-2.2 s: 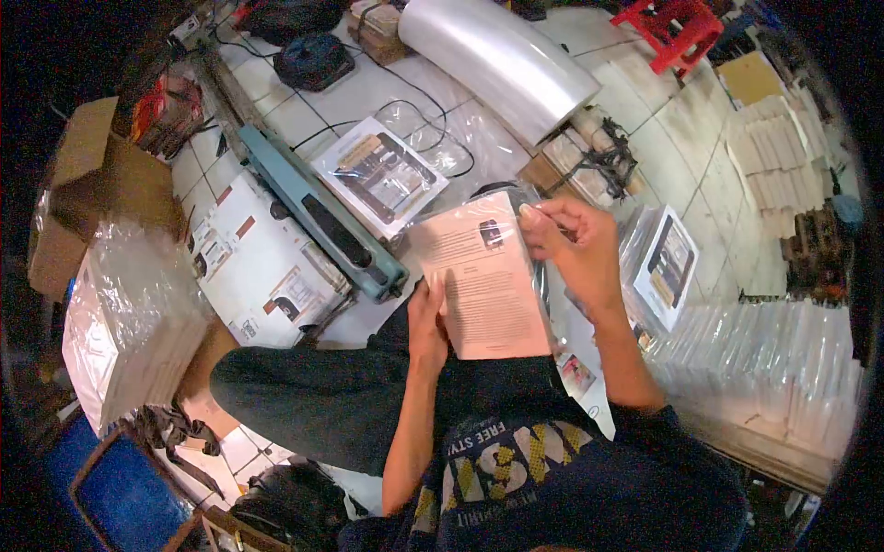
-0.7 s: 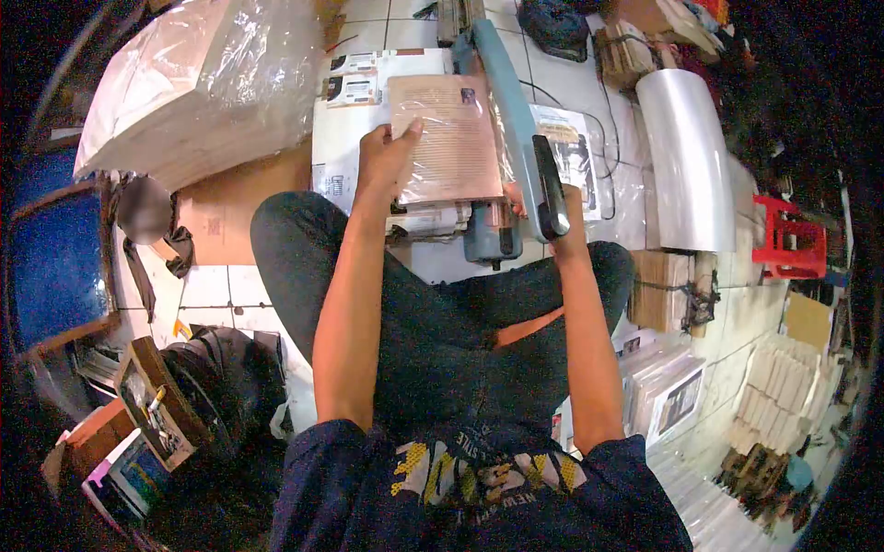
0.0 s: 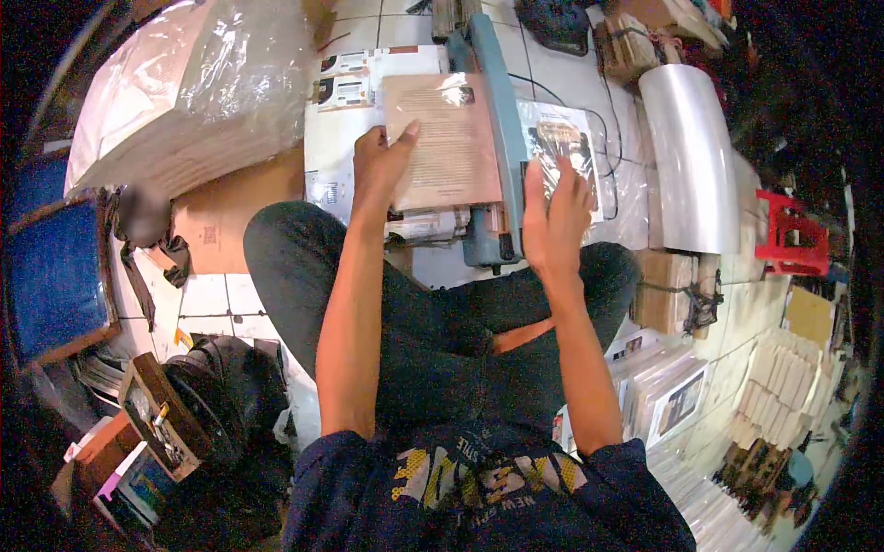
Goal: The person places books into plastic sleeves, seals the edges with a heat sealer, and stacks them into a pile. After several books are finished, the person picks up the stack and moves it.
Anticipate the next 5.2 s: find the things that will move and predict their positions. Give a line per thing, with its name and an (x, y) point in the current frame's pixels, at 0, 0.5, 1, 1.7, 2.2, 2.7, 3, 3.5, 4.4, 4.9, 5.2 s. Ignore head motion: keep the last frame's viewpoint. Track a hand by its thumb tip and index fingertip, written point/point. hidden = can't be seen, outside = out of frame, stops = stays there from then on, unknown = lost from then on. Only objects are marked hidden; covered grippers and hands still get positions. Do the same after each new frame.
paperback book in clear sleeve: (439, 141) (438, 140) (343, 101) (359, 128) (645, 387) (670, 417) (684, 407) stops
paperback book in clear sleeve: hidden hidden hidden hidden hidden hidden hidden (104, 169) (296, 322) (343, 337) (438, 204)
paperback book in clear sleeve: hidden hidden hidden hidden hidden hidden hidden (217, 137) (409, 287) (511, 317) (582, 206)
left hand: (416, 124)/(403, 134) (413, 117)/(401, 129) (329, 102)/(381, 77) (400, 119)/(485, 126) (631, 373)/(616, 399) (596, 376)/(615, 326) (196, 145)/(190, 30) (191, 285)/(195, 235) (237, 317)/(254, 294) (279, 309)/(289, 296) (397, 170)/(396, 180)
right hand: (533, 166)/(565, 154) (524, 175)/(549, 158) (553, 181)/(557, 142) (667, 195)/(729, 183) (682, 423)/(701, 386) (676, 398)/(682, 390) (700, 393)/(700, 363) (423, 397)/(382, 271) (442, 289)/(427, 263) (533, 313)/(526, 290) (598, 206)/(594, 192)

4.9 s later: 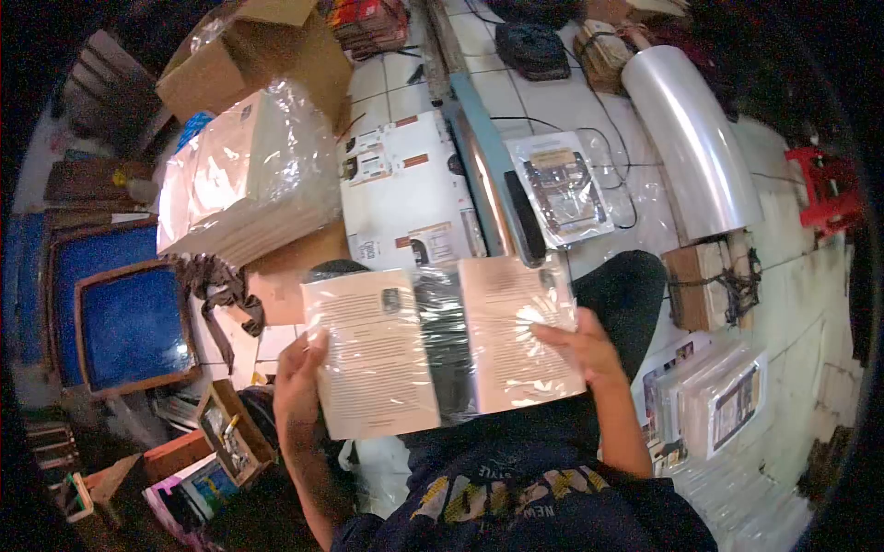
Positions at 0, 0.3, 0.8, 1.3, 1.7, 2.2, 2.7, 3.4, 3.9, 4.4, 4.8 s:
paperback book in clear sleeve: (373, 355) (447, 245) (454, 204) (453, 204) (453, 209) (418, 203) (665, 209) (737, 396) (741, 403) stops
paperback book in clear sleeve: (522, 331) (577, 219) (564, 181) (563, 181) (563, 181) (563, 181) (563, 181) (563, 181) (563, 181) (563, 181) (577, 191)
left hand: (321, 331)/(332, 326) (404, 223)/(411, 231) (413, 183)/(421, 199) (409, 178)/(421, 198) (415, 180)/(424, 193) (374, 186)/(403, 176) (380, 182)/(413, 173) (370, 185)/(404, 178) (383, 182)/(412, 179) (400, 185)/(429, 191) (486, 265)/(494, 281)
right hand: (537, 323)/(534, 306) (592, 215)/(589, 203) (577, 170)/(579, 160) (499, 206)/(536, 171) (499, 218)/(535, 182) (508, 213)/(518, 148) (738, 326)/(762, 312) (754, 410)/(766, 423) (753, 425)/(753, 427) (623, 221)/(644, 221) (633, 203)/(633, 212)

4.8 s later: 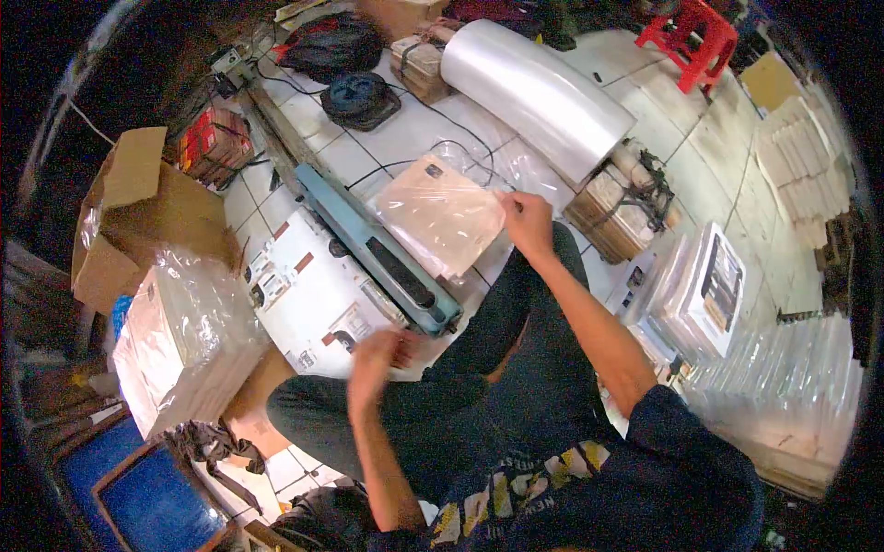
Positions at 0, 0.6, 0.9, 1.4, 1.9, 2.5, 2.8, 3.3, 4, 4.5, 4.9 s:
paperback book in clear sleeve: (442, 214) (531, 305) (529, 309) (543, 304) (535, 343) (382, 317) (333, 276) (335, 276) (332, 278) (270, 290) (273, 285)
blue heat sealer with black handle: (376, 248) (376, 248) (376, 248) (376, 248) (376, 248) (376, 248) (376, 248) (349, 249) (359, 242) (376, 246) (376, 246)
left hand: (396, 325)/(413, 333) (487, 303)/(504, 288) (494, 318)/(494, 289) (464, 314)/(521, 333) (511, 345)/(505, 322) (364, 305)/(357, 295) (312, 270)/(311, 262) (317, 273)/(312, 265) (310, 275)/(306, 270) (253, 293)/(247, 293) (253, 292)/(252, 286)
right hand: (498, 192)/(506, 198) (598, 321)/(596, 314) (593, 234)/(580, 204) (639, 317)/(625, 317) (660, 277)/(637, 272) (466, 310)/(467, 310) (418, 270)/(417, 269) (356, 246)/(377, 207) (384, 267)/(390, 236) (393, 238)/(378, 204) (414, 185)/(406, 170)

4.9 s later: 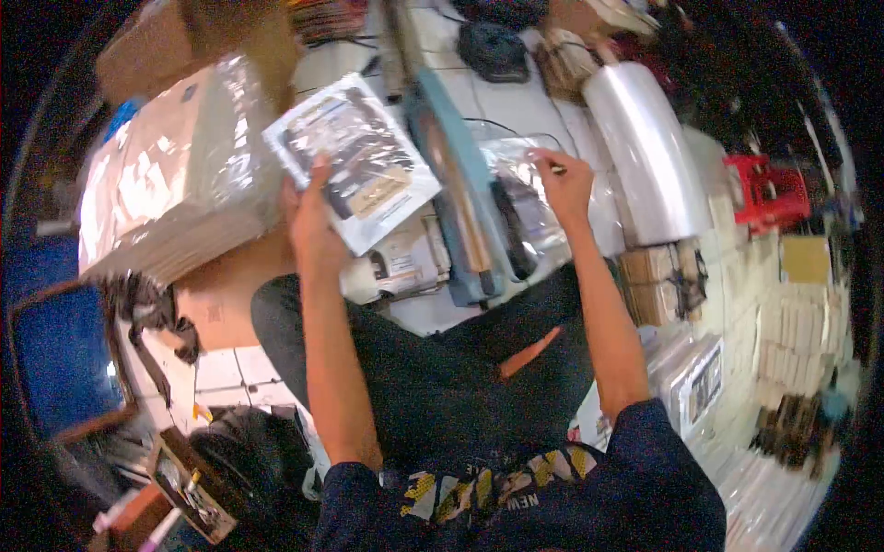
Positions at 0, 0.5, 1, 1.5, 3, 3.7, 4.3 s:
paperback book in clear sleeve: (352, 163) (629, 217) (723, 407) (708, 395) stops
paperback book in clear sleeve: hidden hidden hidden hidden (200, 343) (298, 375) (273, 412)
paperback book in clear sleeve: hidden hidden hidden hidden (337, 317) (399, 339) (448, 351)
left hand: (323, 156)/(316, 151) (574, 258)/(531, 207) (651, 349)/(642, 339) (718, 373)/(697, 355) (311, 378)/(315, 347) (235, 395)/(263, 368) (220, 424)/(225, 407)
right hand: (538, 159)/(538, 143) (696, 291)/(671, 255) (753, 338)/(742, 355) (737, 399)/(733, 403) (433, 252)/(342, 276) (411, 323)/(398, 298) (462, 343)/(447, 320)

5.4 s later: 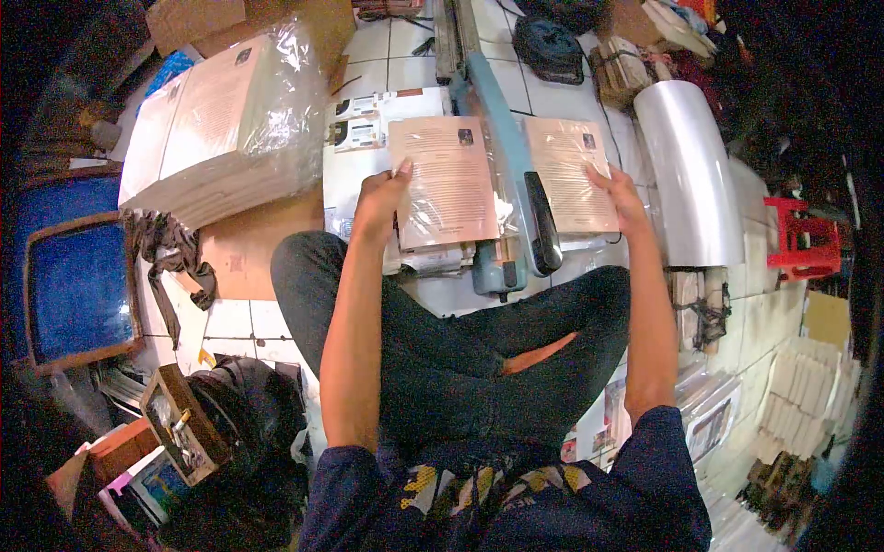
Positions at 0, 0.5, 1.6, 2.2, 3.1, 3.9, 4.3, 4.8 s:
paperback book in clear sleeve: (443, 181) (447, 181) (431, 157) (536, 271) (724, 424) stops
paperback book in clear sleeve: (570, 175) (570, 173) (570, 173) (570, 173) (570, 173) (647, 223) (653, 361) (652, 379)
left hand: (411, 158)/(418, 172) (412, 157)/(416, 178) (386, 146)/(397, 145) (398, 152)/(421, 156) (392, 152)/(411, 168) (613, 352)/(615, 326) (602, 300)/(600, 291) (627, 324)/(620, 328)
right hand: (588, 165)/(582, 162) (574, 151)/(591, 132) (519, 203)/(548, 171) (699, 345)/(736, 322) (743, 402)/(763, 408) (664, 250)/(666, 247) (670, 382)/(678, 366) (676, 416)/(706, 367)

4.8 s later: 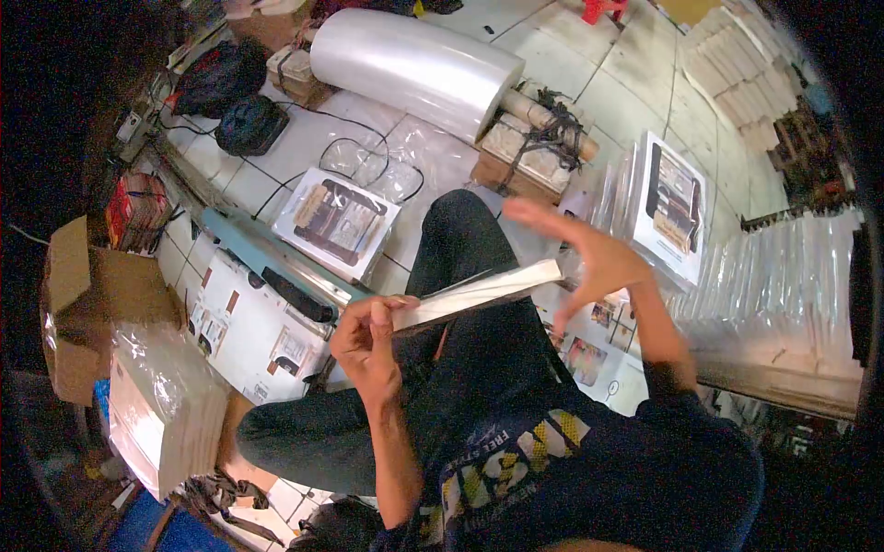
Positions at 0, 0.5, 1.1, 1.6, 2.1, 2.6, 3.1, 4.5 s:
paperback book in clear sleeve: (472, 297) (457, 276) (324, 337) (259, 308) (264, 304) (260, 308) (208, 323) (617, 216)
blue heat sealer with black handle: (280, 269) (280, 269) (280, 269) (280, 269) (246, 288) (265, 270) (284, 270) (284, 270)
left hand: (379, 300)/(392, 300) (453, 348)/(454, 351) (312, 346)/(307, 351) (247, 321)/(246, 324) (249, 318)/(249, 325) (244, 318)/(247, 324) (199, 360)/(204, 343) (460, 343)/(479, 344)
right hand: (547, 291)/(526, 214) (534, 254)/(522, 247) (381, 296)/(381, 301) (328, 274)/(325, 269) (259, 292)/(264, 248) (288, 285)/(291, 251) (252, 268)/(260, 243) (674, 156)/(643, 165)

